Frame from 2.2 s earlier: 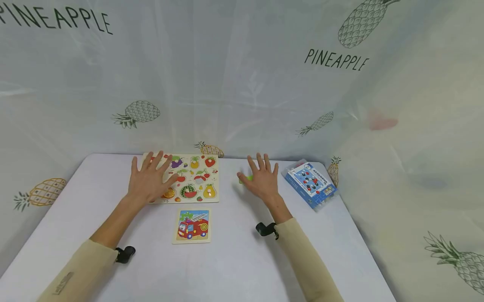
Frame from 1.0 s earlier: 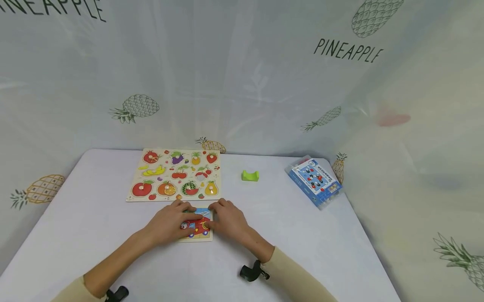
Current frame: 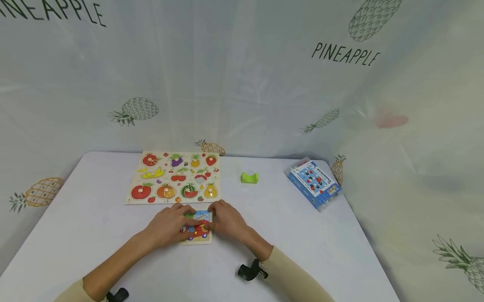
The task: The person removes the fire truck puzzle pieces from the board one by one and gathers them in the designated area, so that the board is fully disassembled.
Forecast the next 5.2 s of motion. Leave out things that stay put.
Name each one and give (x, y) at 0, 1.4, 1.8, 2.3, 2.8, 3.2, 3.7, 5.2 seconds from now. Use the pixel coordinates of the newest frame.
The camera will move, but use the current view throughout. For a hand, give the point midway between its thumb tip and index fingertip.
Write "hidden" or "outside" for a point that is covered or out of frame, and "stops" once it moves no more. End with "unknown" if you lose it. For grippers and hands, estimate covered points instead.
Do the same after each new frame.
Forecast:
blue jigsaw piece with ladder and red tab: (206, 216) (222, 212) (241, 210) (247, 210) (246, 211) (246, 211) hidden (247, 214)
left hand: (197, 233) (196, 233) (193, 234) (192, 235) (191, 234) (189, 234) stops
right hand: (206, 222) (225, 211) (244, 210) (249, 211) (249, 212) (249, 211) (237, 209) (199, 224)

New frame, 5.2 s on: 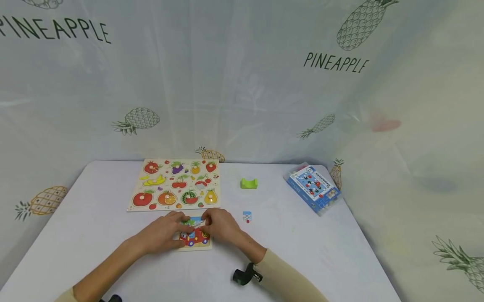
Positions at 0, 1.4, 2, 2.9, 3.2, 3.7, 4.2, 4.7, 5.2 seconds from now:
blue and green jigsaw piece with ladder: (197, 221) (194, 221) (211, 213) (230, 215) (232, 215) stops
right hand: (200, 228) (195, 221) (214, 212) (233, 213) (234, 213) (235, 214) (235, 215) (234, 214) (214, 218)

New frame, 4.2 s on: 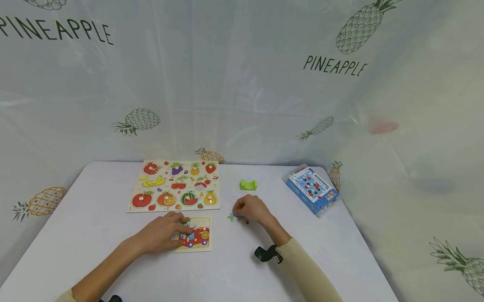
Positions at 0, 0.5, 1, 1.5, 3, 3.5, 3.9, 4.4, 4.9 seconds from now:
jigsaw piece with green tree: (185, 223) (185, 223) (185, 223) (185, 223) (185, 222) (184, 224) (193, 219) (214, 217) (220, 217)
right hand: (234, 216) (233, 215) (214, 219) (187, 230) (185, 225) (184, 224) (194, 217) (215, 216) (221, 216)

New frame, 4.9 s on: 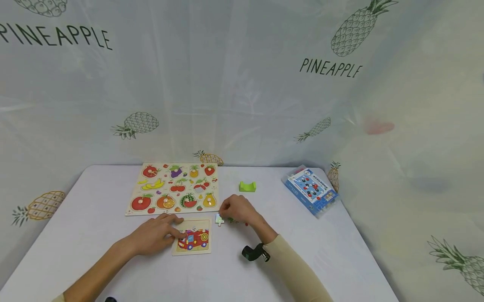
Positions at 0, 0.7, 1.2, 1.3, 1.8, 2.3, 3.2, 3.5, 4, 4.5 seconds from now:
right hand: (220, 218) (222, 218) (222, 219) (222, 219) (222, 218) (212, 224) (203, 239) (204, 239) (204, 235) (205, 235)

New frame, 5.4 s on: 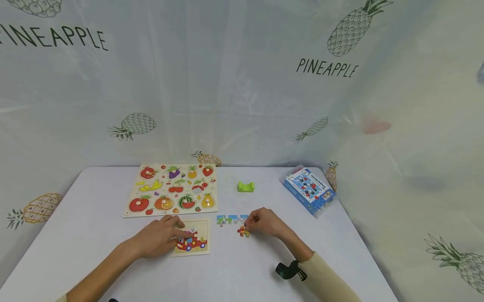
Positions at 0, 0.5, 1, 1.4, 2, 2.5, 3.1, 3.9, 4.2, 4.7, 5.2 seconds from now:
right hand: (247, 231) (248, 230) (247, 229) (247, 229) (248, 232) (248, 232) (239, 228) (191, 238) stops

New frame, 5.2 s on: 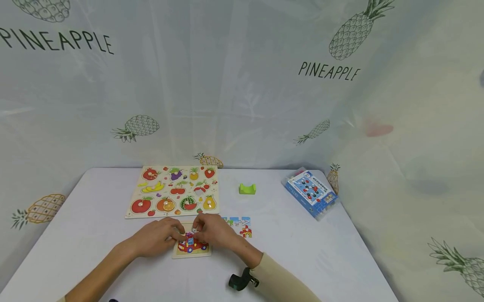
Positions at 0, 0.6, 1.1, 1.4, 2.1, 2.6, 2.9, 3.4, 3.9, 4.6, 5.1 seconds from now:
red jigsaw piece with blue window: (191, 238) (193, 236) (213, 227) (229, 231) (235, 233) stops
right hand: (193, 236) (195, 232) (214, 221) (230, 225) (235, 229) (235, 230) (235, 231) (235, 231) (227, 226) (186, 240) (184, 241)

